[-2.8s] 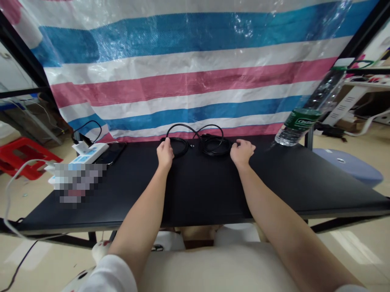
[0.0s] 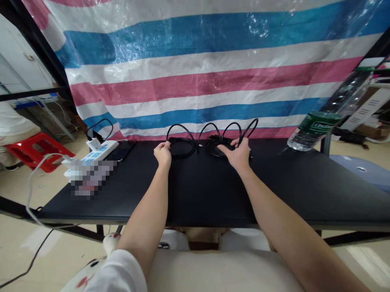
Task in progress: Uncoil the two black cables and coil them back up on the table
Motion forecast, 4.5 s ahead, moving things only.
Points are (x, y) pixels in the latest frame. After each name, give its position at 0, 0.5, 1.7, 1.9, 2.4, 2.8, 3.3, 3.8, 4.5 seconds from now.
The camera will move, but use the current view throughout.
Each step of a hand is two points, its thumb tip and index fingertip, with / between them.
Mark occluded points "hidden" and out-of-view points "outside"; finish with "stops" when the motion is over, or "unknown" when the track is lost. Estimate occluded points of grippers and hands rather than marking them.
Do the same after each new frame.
black cable: (213, 134) (223, 133) (208, 145) (196, 145) (178, 140) (177, 143) (181, 146) stops
black cable: (218, 148) (218, 148) (218, 148) (218, 148) (218, 148) (218, 148) (218, 148) (220, 147) (220, 135)
left hand: (169, 142)/(170, 144) (171, 137)/(173, 148) (200, 143)/(195, 149) (186, 139)/(180, 147) (178, 149)/(168, 140) (186, 156)/(181, 150) (184, 157)/(189, 151) (184, 157)/(189, 149) (194, 147)/(190, 137)
right hand: (219, 144)/(232, 144) (239, 130)/(237, 138) (214, 139)/(220, 152) (203, 147)/(206, 153) (192, 144)/(193, 147) (188, 143)/(192, 142) (212, 145)/(210, 150) (231, 146)/(234, 149) (241, 141)/(236, 139)

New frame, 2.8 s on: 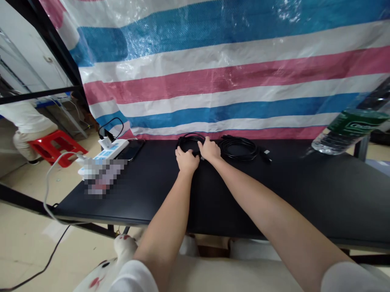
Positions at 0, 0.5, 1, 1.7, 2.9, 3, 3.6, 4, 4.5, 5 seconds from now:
black cable: (238, 148) (238, 148) (236, 148) (237, 135) (220, 137) (222, 138) (228, 142) (218, 139) (227, 132) (233, 142)
left hand: (197, 157)/(192, 151) (195, 158)/(201, 151) (195, 158)/(200, 150) (207, 148)/(203, 137) (176, 136)/(183, 146) (182, 142)/(186, 142) (148, 150)/(157, 149) (161, 141)/(169, 145) (168, 139)/(175, 144) (175, 137)/(178, 149)
right hand: (199, 143)/(204, 141) (226, 146)/(224, 151) (247, 147)/(250, 150) (260, 142)/(254, 140) (253, 155)/(254, 151) (252, 153)/(256, 148) (334, 149)/(305, 154) (260, 135)/(253, 144) (237, 143)/(255, 145) (275, 130)/(266, 144)

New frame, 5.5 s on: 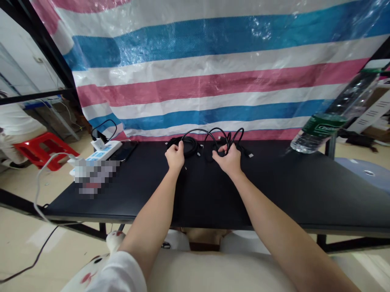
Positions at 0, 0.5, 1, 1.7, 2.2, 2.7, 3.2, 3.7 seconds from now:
black cable: (218, 139) (214, 149) (199, 147) (182, 139) (183, 144) stops
left hand: (181, 141)/(180, 154) (212, 156)/(205, 153) (187, 138)/(182, 152) (176, 143)/(161, 141) (186, 154)/(176, 146) (186, 156)/(194, 152) (185, 156)/(192, 152) (191, 153)/(189, 142)
right hand: (213, 151)/(223, 151) (228, 137)/(233, 153) (202, 150)/(206, 158) (192, 141)/(193, 144) (191, 144)/(189, 141) (199, 152)/(195, 148) (237, 150)/(239, 148) (244, 146)/(243, 143)

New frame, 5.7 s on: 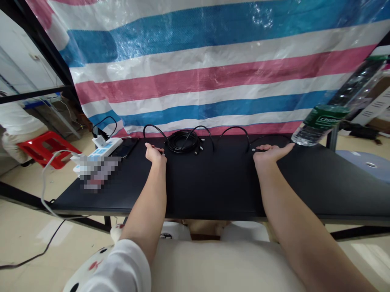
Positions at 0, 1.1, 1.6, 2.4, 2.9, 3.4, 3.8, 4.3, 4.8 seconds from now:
black cable: (183, 141) (183, 141) (183, 141) (183, 141) hidden hidden hidden (215, 143) (221, 141)
black cable: (213, 138) (215, 143) (220, 138) (211, 140) (187, 140) (182, 137) (182, 140) (216, 143) (221, 139)
left hand: (143, 141)/(151, 147) (188, 138)/(187, 147) (187, 137)/(183, 151) (203, 141)/(198, 149) (177, 132)/(174, 142) (182, 149)/(173, 140) (175, 145)/(171, 142) (176, 147)/(175, 145) (177, 147)/(176, 145)

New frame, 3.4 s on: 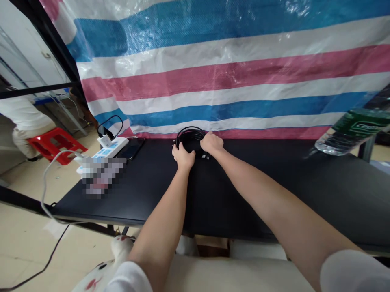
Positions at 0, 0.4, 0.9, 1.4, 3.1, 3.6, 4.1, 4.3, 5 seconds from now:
black cable: hidden hidden (242, 154) (250, 151) stops
black cable: hidden hidden (238, 150) (249, 149) stops
black cable: (191, 140) (192, 142) (230, 147) (236, 143) (216, 133) (219, 139) (214, 138) (215, 140) (223, 142)
left hand: (192, 152)/(182, 142) (185, 148)/(180, 144) (187, 150)/(185, 148) (187, 150)/(186, 148) (176, 138)/(179, 144) (153, 153)/(150, 153) unknown
right hand: (203, 140)/(205, 137) (193, 157)/(196, 152) (235, 163)/(236, 158) (248, 146)/(246, 142) (260, 146)/(259, 148) (320, 149)/(305, 150) (259, 134)/(257, 139) (238, 142)/(241, 142) (237, 142)/(247, 150)

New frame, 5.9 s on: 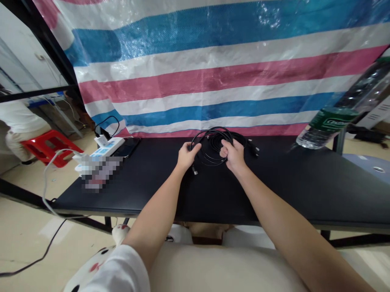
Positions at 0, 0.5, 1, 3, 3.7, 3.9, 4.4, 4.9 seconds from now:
black cable: (235, 142) (235, 142) (235, 142) (231, 133) (216, 137) (209, 136) (210, 136) (214, 139)
black cable: (213, 145) (199, 145) (188, 152) (187, 144) stops
left hand: (200, 145)/(195, 147) (190, 138)/(184, 148) (176, 143)/(177, 143) (188, 152)/(180, 144) unknown
right hand: (219, 140)/(226, 147) (205, 149)/(208, 151) (184, 161)/(189, 153) (245, 138)/(243, 137) (252, 135)/(246, 136) (249, 144)/(250, 140) (248, 146)/(249, 144) (308, 147)/(286, 150)

